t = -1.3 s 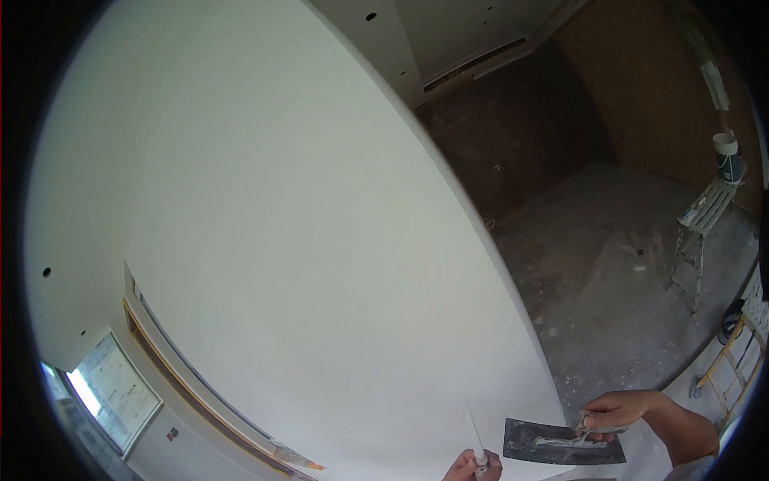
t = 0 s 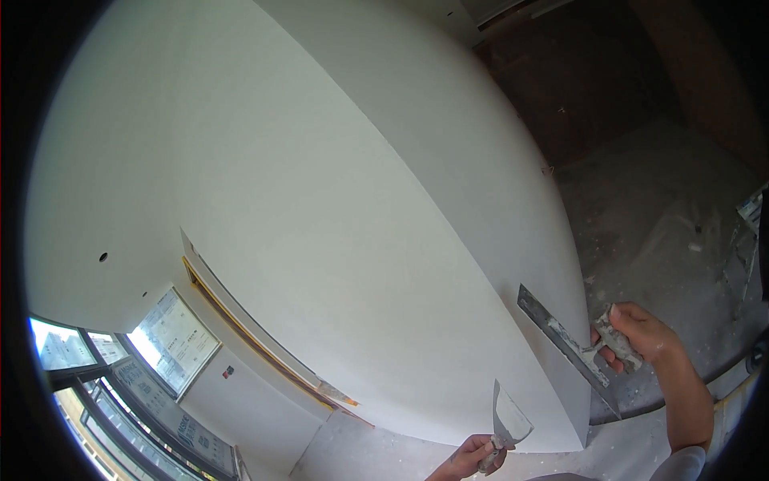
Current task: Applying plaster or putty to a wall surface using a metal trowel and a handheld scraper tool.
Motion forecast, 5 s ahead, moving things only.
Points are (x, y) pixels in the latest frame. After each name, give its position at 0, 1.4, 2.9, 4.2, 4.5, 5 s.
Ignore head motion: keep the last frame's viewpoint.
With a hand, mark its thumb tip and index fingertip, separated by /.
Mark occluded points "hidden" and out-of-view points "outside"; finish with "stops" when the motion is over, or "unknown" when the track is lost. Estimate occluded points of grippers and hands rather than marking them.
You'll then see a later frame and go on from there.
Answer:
rectangular metal plastering trowel: (577, 349) (593, 351) (543, 276) (442, 225) (502, 304) (551, 354)
wide-blade putty scraper: (507, 424) (499, 371) (484, 401) (477, 394) (474, 402) (453, 398)
left hand: (489, 442)/(510, 448) (482, 400)/(484, 406) (464, 426)/(482, 428) (460, 414)/(481, 422) (457, 421)/(478, 428) (440, 413)/(463, 422)
right hand: (609, 307)/(596, 342) (576, 415)/(601, 381) (611, 257)/(563, 283) (450, 259)/(503, 252) (547, 359)/(546, 347) (615, 299)/(582, 346)

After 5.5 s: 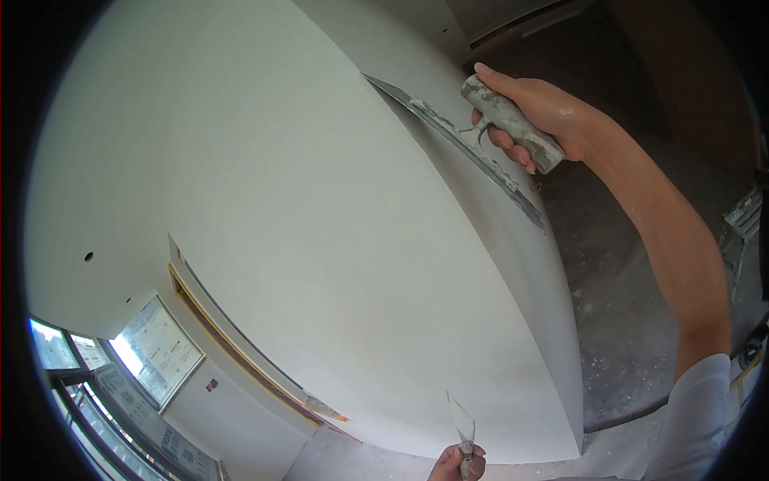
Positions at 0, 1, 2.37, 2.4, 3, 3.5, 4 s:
rectangular metal plastering trowel: (472, 142) (649, 412) hidden hidden hidden hidden hidden
wide-blade putty scraper: (463, 429) (589, 399) outside outside hidden hidden hidden
left hand: (452, 448)/(479, 450) (571, 426)/(578, 435) outside outside unknown
right hand: (481, 71)/(484, 126) (667, 396)/(649, 407) unknown

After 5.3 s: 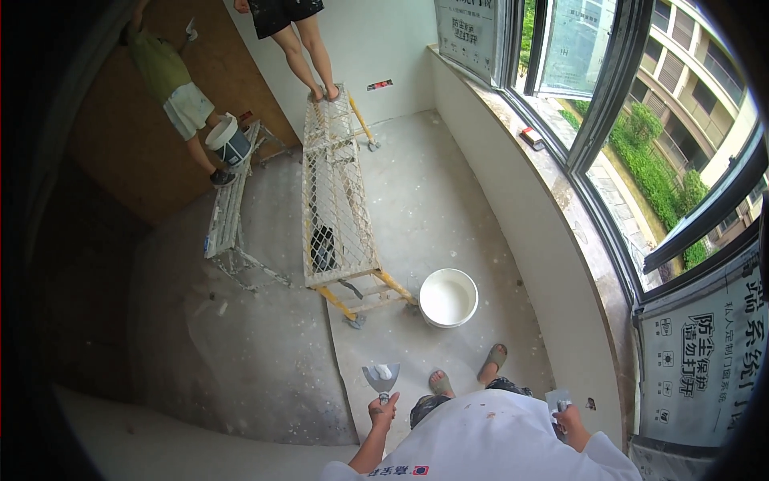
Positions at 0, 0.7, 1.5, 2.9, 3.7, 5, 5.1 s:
rectangular metal plastering trowel: (560, 409) (518, 316) (478, 285) (432, 299) (551, 361) (527, 247) (529, 243)
wide-blade putty scraper: (381, 380) (388, 357) (382, 363) (362, 378) (372, 381) (438, 262) (442, 259)
left hand: (399, 395)/(393, 403) (400, 377)/(397, 383) (394, 384)/(392, 390) (379, 392)/(381, 399) (388, 395)/(387, 403) (453, 288)/(448, 293) (456, 284)/(451, 288)
right hand: (553, 414)/(561, 410) (512, 330)/(520, 326) (473, 283)/(478, 283) (426, 292)/(433, 285) (547, 370)/(553, 364) (535, 265)/(534, 256) (537, 261)/(534, 253)

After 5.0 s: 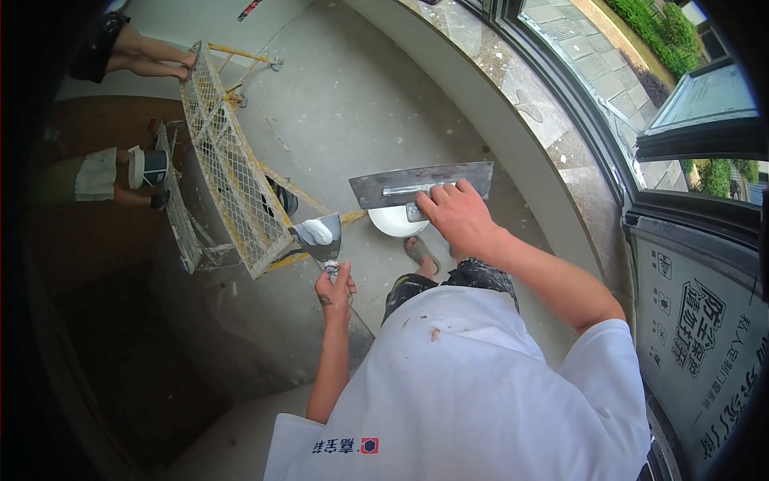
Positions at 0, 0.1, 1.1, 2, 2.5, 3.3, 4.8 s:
rectangular metal plastering trowel: (418, 189) (415, 187) (411, 206) (377, 110) outside outside outside
wide-blade putty scraper: (320, 240) (321, 237) (285, 199) (245, 167) (199, 108) (203, 45) (187, 2)
left hand: (347, 263)/(345, 269) (346, 260)/(344, 266) (321, 228)/(319, 233) (277, 179)/(278, 183) (222, 100)/(226, 106) (217, 35)/(219, 38) outside
right hand: (437, 212)/(432, 201) (434, 211)/(427, 201) (421, 211)/(416, 196) (373, 107)/(372, 102) outside outside outside

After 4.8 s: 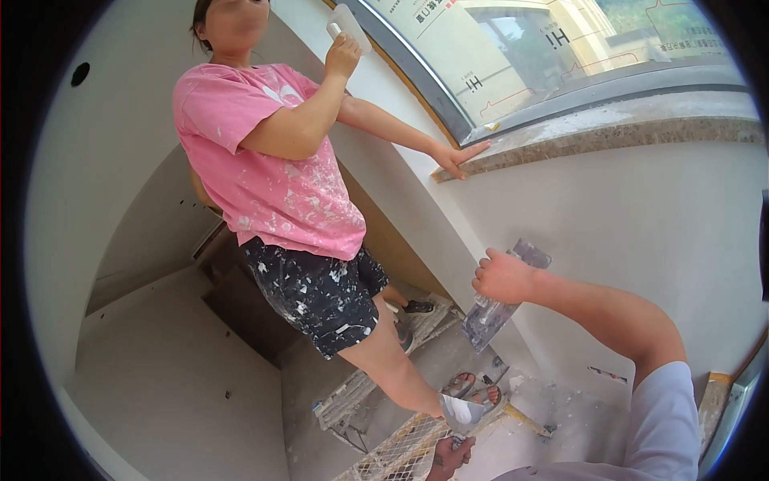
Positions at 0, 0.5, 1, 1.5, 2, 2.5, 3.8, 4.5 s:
rectangular metal plastering trowel: (503, 296) (495, 292) (522, 284) (525, 292) (518, 295) (518, 352) outside outside
wide-blade putty scraper: (463, 416) (454, 415) (509, 344) (530, 330) (529, 328) (518, 396) (522, 471) outside
left hand: (472, 438)/(469, 444) (469, 436)/(466, 442) (477, 370)/(473, 361) (492, 358)/(489, 351) (494, 358)/(490, 351) (511, 421)/(510, 411) outside outside
right hand: (493, 285)/(492, 283) (489, 279)/(491, 277) (500, 321)/(502, 320) (506, 328)/(509, 326) (497, 321)/(502, 319) (526, 343)/(522, 331) outside outside

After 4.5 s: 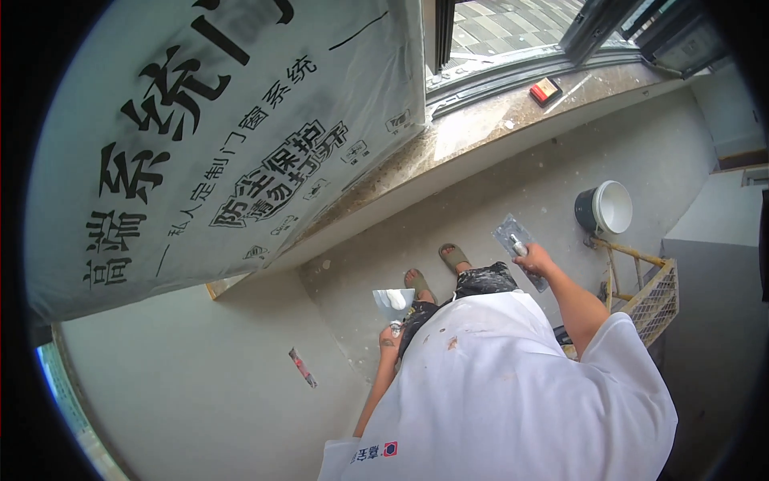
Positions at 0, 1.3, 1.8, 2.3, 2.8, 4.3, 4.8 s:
rectangular metal plastering trowel: (523, 251) (596, 279) (620, 286) (646, 250) (626, 251) (616, 241) (618, 235)
wide-blade putty scraper: (393, 305) (531, 213) (604, 181) (628, 184) (614, 206) (595, 210) (596, 207)
left hand: (404, 327)/(400, 325) (528, 237)/(519, 236) (599, 190)/(592, 189) (626, 190)/(617, 187) (613, 205)/(607, 209) (591, 210)/(587, 212) (592, 206)/(588, 209)
right hand: (515, 262)/(524, 257) (587, 281)/(592, 284) (612, 279)/(613, 285) (642, 248)/(641, 255) (626, 249)/(625, 257) (617, 241)/(617, 247) (619, 235)/(620, 240)

